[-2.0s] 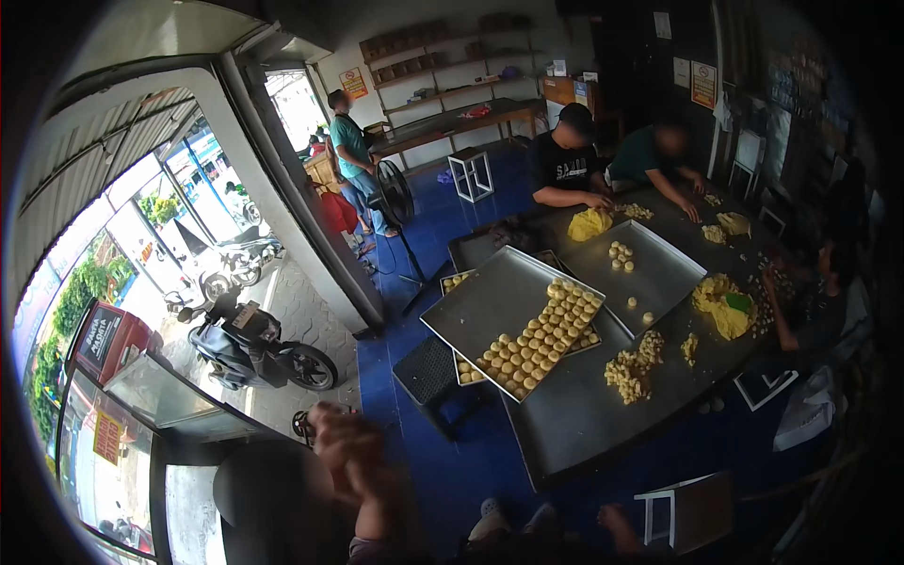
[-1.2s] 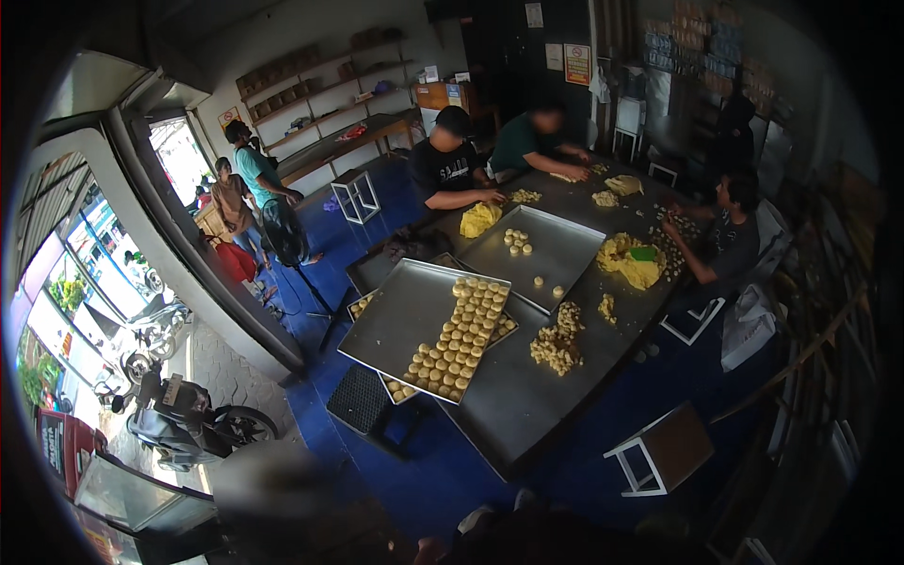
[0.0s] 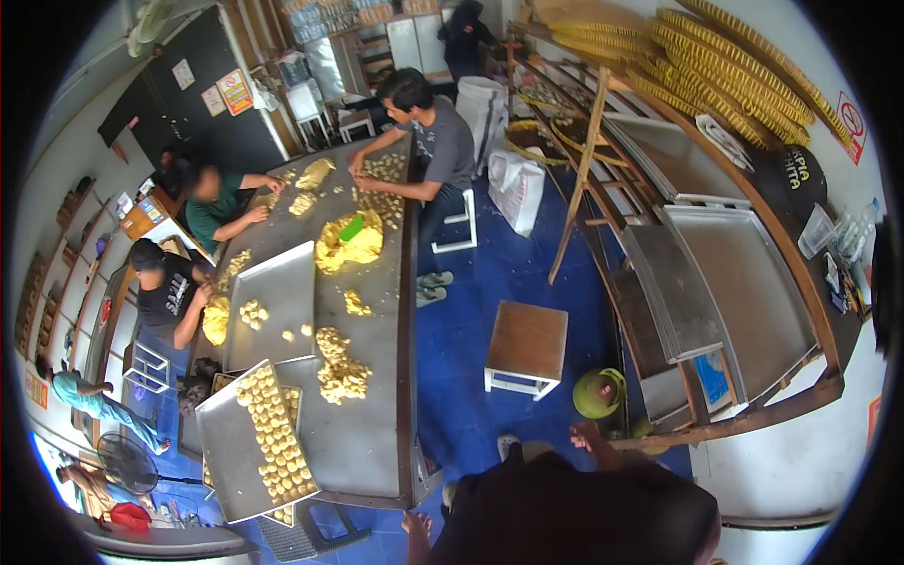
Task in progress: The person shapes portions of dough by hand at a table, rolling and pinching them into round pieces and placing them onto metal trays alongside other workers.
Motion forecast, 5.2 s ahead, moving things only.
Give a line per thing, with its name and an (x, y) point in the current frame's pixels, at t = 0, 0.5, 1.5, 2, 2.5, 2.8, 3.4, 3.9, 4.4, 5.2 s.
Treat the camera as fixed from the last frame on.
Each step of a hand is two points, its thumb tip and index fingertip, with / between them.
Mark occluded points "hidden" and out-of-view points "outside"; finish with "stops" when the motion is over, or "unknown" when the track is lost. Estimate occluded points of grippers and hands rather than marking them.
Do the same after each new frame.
left hand: (398, 508)/(413, 510) (393, 490)/(407, 501) (397, 481)/(411, 497) (405, 495)/(422, 512) (408, 496)/(430, 511) (410, 493)/(433, 508) (407, 490)/(430, 514) (426, 512)/(409, 521) (407, 508)/(425, 523) (378, 391)/(370, 406)
right hand: (571, 425)/(569, 427) (588, 421)/(587, 424) (559, 395)/(561, 398) (558, 394)/(560, 398) (533, 381)/(537, 384) (525, 370)/(526, 373) (484, 331)/(483, 330) (415, 295)/(402, 280) (405, 289)/(393, 280) (381, 313)/(356, 289)

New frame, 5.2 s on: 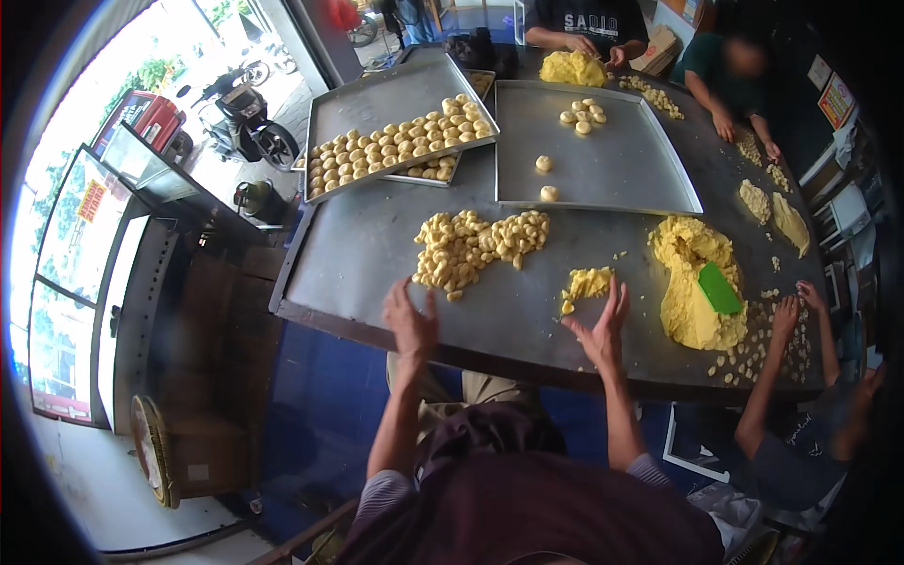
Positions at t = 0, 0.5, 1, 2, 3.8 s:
small lump of yellow filling: (585, 287) (578, 284) (571, 283) (555, 280) (599, 314)
left hand: (430, 293)/(408, 277) (467, 301)/(463, 289) (464, 302)/(458, 286) (455, 302)/(452, 293) (526, 288)/(521, 265)
right hand: (564, 318)/(615, 279) (576, 293)/(581, 274) (564, 288)/(563, 274) (568, 282)/(559, 264) (603, 333)/(609, 311)

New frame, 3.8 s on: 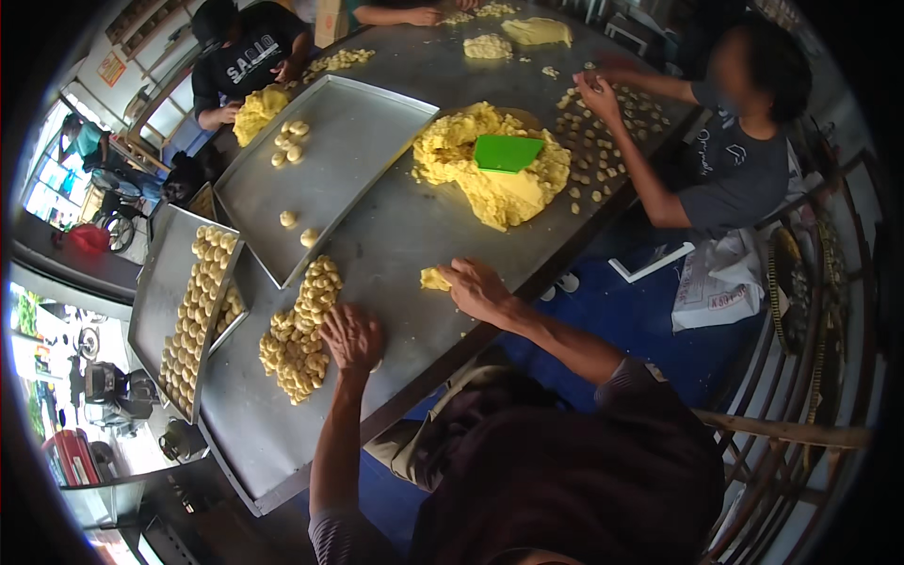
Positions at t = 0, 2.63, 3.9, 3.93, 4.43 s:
small pale dough piece: (347, 333) (399, 338) (396, 331) (391, 338) (377, 351)
left hand: (372, 317)/(351, 306) (401, 344)/(393, 339) (382, 337)/(395, 345) (377, 340)/(393, 350) (367, 351)/(376, 339)
right hand: (458, 284)/(445, 265) (397, 358)/(387, 349) (449, 273)/(431, 249) (453, 277)/(434, 254) (460, 296)/(437, 281)

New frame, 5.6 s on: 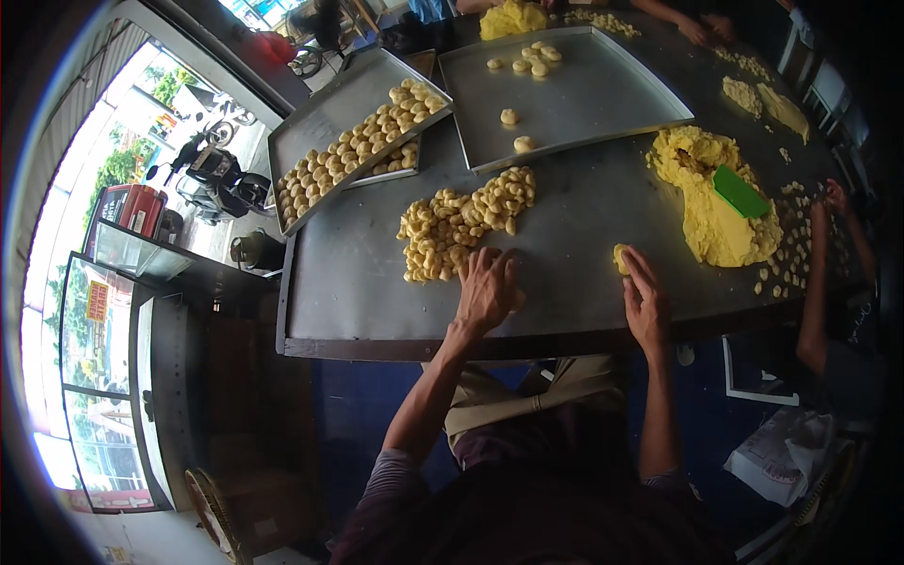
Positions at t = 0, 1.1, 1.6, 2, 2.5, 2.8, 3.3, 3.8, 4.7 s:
small pale dough piece: hidden (418, 263) (462, 258) (491, 260) (460, 236) (473, 250) (490, 274) (519, 272) (512, 289)
left hand: (515, 271)/(512, 256) (433, 276)/(432, 265) (470, 262)/(465, 252) (507, 272)/(499, 261) (476, 249)/(471, 239) (480, 268)/(480, 259) (493, 303)/(500, 268) (553, 258)/(542, 241) (529, 290)/(526, 273)
right hand: (631, 281)/(627, 250) (620, 268)/(623, 247) (644, 286)/(647, 255) (642, 275)/(639, 260) (642, 271)/(642, 253) (651, 271)/(650, 245) (646, 270)/(644, 255) (653, 304)/(646, 275) (619, 310)/(609, 280)

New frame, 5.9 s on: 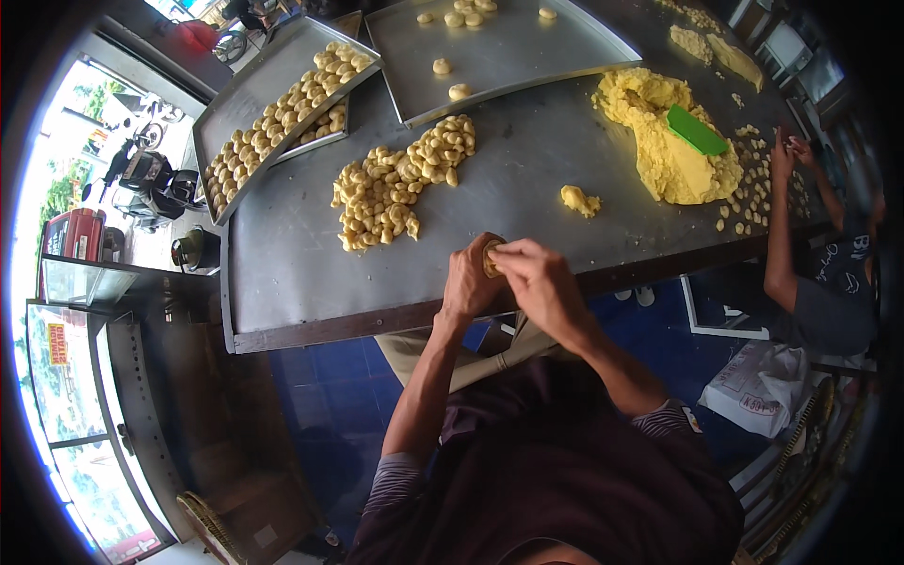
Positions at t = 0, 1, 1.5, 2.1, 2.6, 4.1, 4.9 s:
small lump of yellow filling: (579, 201) (604, 202) (612, 235) (591, 208) (603, 213) (581, 206) (582, 206)
small pale dough piece: (492, 258) (476, 237) (486, 248) (481, 248) (472, 251) (417, 78) (417, 78)
small pale dough piece: hidden hidden hidden hidden hidden (433, 214) (467, 227)
left hand: (510, 262)/(500, 247) (480, 231)/(489, 234) (507, 247)/(503, 243) (473, 194)/(465, 199) (476, 257)/(476, 227) (459, 220)/(458, 209) (509, 214)/(489, 183)
right hand: (502, 266)/(492, 240) (619, 214)/(610, 190) (629, 257)/(609, 231) (594, 220)/(591, 196) (595, 218)/(600, 193) (590, 214)/(585, 195) (618, 224)/(600, 202)

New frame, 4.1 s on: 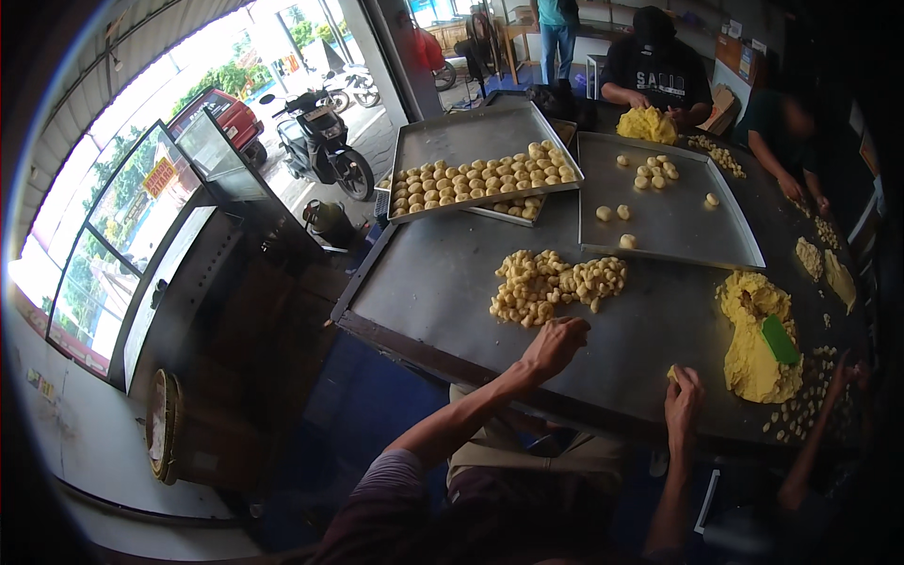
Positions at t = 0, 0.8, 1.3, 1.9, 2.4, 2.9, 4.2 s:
small pale dough piece: (568, 325) (584, 348) (582, 335) (616, 371) (603, 369) (611, 379) (585, 369)
left hand: (586, 339)/(588, 331) (619, 354)/(617, 324) (605, 337)/(599, 320) (612, 363)/(612, 358) (606, 382)/(601, 366) (613, 393)/(612, 382) (606, 319)/(596, 319)
right hand: (676, 382)/(679, 367) (692, 398)/(688, 375) (686, 414)/(680, 390) (622, 388)/(630, 370) (610, 384)/(614, 370) (607, 384)/(618, 352) (677, 387)/(679, 376)

